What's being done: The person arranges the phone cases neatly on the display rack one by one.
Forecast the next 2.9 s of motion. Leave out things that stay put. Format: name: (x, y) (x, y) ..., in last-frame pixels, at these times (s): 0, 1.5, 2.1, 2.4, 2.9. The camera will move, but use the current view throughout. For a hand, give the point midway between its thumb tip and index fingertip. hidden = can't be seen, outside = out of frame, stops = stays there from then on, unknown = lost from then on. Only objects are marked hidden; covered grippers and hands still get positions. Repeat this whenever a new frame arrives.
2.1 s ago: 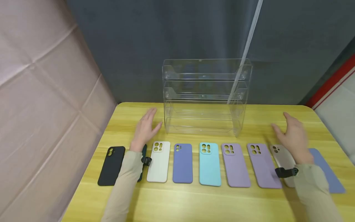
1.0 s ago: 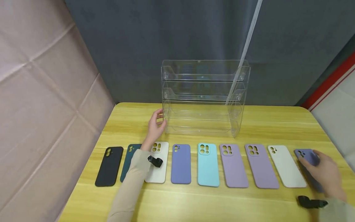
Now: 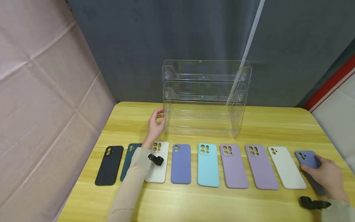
periwinkle blue phone case: (314, 171) (297, 140) (283, 128) (277, 123) (264, 115)
right hand: (314, 162) (303, 130) (289, 117) (283, 113) (270, 104)

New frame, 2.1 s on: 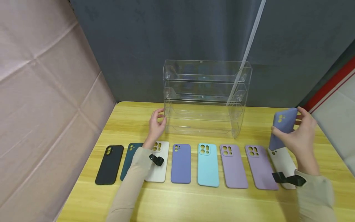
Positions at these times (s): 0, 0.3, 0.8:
periwinkle blue phone case: (283, 128) (277, 123) (264, 116)
right hand: (289, 118) (283, 114) (270, 105)

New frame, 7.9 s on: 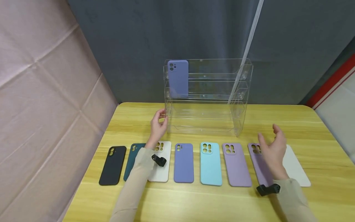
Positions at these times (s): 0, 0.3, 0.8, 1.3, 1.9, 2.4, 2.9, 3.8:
white phone case: (293, 166) (293, 166) (293, 166) (290, 165) (289, 159) (289, 143) (277, 126) (238, 97)
right hand: (269, 130) (281, 138) (288, 149) (286, 151) (290, 145) (292, 129) (279, 111) (241, 80)

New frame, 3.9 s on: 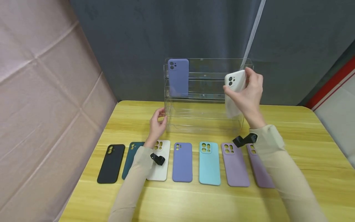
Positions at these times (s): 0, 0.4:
white phone case: (235, 93) (220, 81)
right hand: (237, 76) (222, 64)

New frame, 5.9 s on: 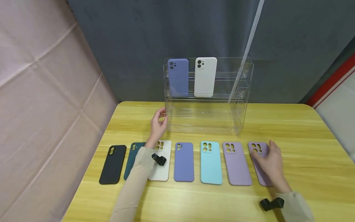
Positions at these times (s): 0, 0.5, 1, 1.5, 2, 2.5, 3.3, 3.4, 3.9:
lilac phone case: (263, 163) (261, 163) (260, 163) (264, 157) (266, 137) (262, 115) (242, 87) (239, 82) (236, 67)
right hand: (265, 148) (264, 153) (265, 153) (268, 145) (269, 128) (266, 106) (248, 73) (246, 68) (241, 51)

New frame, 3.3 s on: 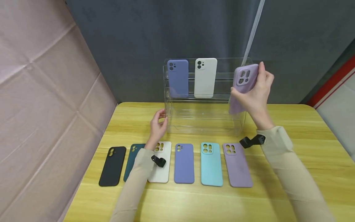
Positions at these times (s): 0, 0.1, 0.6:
lilac phone case: (243, 89) (240, 83) (236, 68)
right hand: (249, 74) (246, 69) (242, 51)

